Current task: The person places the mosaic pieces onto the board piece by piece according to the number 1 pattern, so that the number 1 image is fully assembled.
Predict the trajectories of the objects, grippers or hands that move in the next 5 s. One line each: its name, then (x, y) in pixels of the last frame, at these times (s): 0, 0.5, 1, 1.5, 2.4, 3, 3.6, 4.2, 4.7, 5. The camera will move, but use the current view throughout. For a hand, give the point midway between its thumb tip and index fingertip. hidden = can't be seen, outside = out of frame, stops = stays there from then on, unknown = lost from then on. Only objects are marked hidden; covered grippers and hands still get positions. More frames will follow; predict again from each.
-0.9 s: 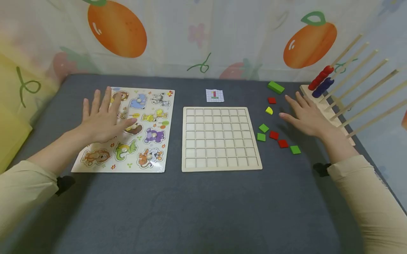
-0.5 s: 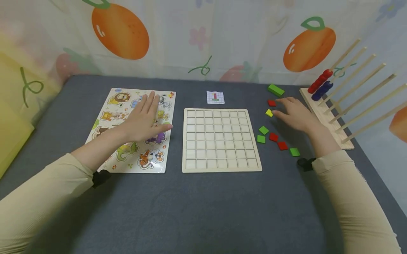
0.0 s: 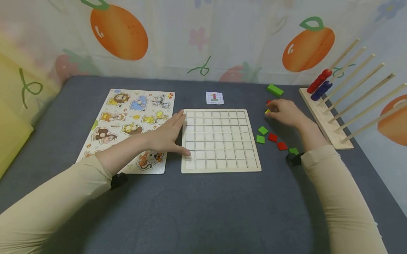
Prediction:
yellow quarter-circle tile: (268, 112) (267, 113) (268, 113) (267, 112) (267, 113) (262, 113) (261, 113) (241, 105) (225, 108) (217, 111)
left hand: (185, 133) (186, 144) (186, 145) (189, 147) unknown
right hand: (261, 111) (261, 112) (262, 113) (263, 113) (263, 113) (258, 113) (257, 113) (234, 106) (220, 109) (212, 110)

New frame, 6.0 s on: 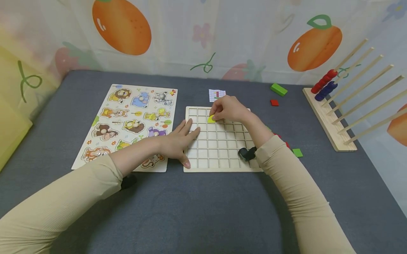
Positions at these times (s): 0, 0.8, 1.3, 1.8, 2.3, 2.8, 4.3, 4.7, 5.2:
red square tile: (275, 102) (275, 102) (275, 102) (275, 102) (275, 103) (275, 103) (275, 107) (272, 105) (253, 103)
right hand: (208, 118) (207, 119) (208, 118) (221, 108) (250, 102) (266, 99) (271, 107) (269, 104) (249, 102)

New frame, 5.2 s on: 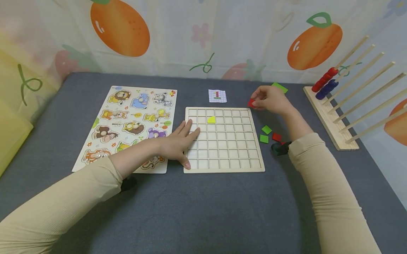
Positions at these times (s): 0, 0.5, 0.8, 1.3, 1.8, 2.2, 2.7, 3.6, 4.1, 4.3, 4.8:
red square tile: (252, 103) (238, 106) (231, 108) (222, 113) (220, 118) stops
right hand: (249, 102) (234, 105) (227, 106) (218, 111) (217, 116) (216, 117) (216, 118) (216, 118) (227, 112) (234, 111) (256, 111)

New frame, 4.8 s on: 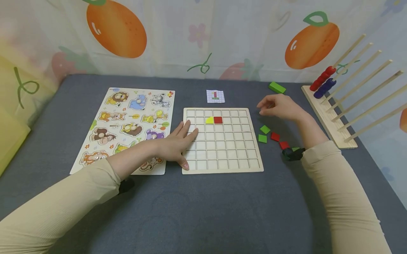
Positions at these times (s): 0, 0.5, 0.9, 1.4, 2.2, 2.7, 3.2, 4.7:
red square tile: (275, 136) (275, 136) (275, 136) (275, 137) (277, 131) (275, 125) (262, 120) (225, 126)
right hand: (254, 111) (268, 125) (269, 133) (270, 136) (273, 133) (271, 123) (258, 119) (220, 125)

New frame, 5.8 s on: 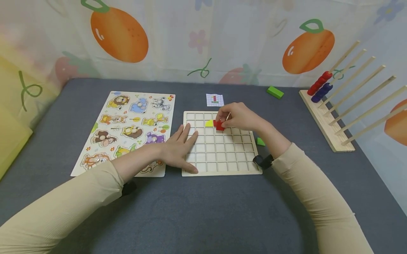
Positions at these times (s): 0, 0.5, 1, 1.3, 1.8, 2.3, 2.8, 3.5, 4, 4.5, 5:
right hand: (216, 124) (214, 128) (214, 129) (215, 129) (215, 129) (218, 124) (245, 117) (270, 130) (276, 142) (277, 147) (275, 148)

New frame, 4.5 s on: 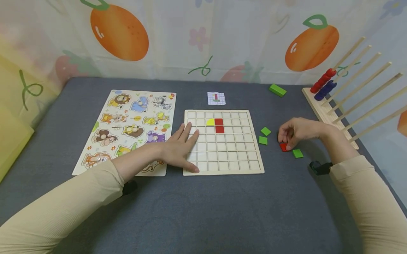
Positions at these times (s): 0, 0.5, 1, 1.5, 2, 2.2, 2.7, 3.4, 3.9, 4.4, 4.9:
red square tile: (284, 147) (284, 146) (281, 140) (277, 135) (267, 133) (264, 133) (254, 132) (234, 133) (222, 135) stops
right hand: (279, 146) (277, 147) (276, 141) (272, 135) (261, 133) (259, 134) (249, 133) (228, 134) (218, 133) stops

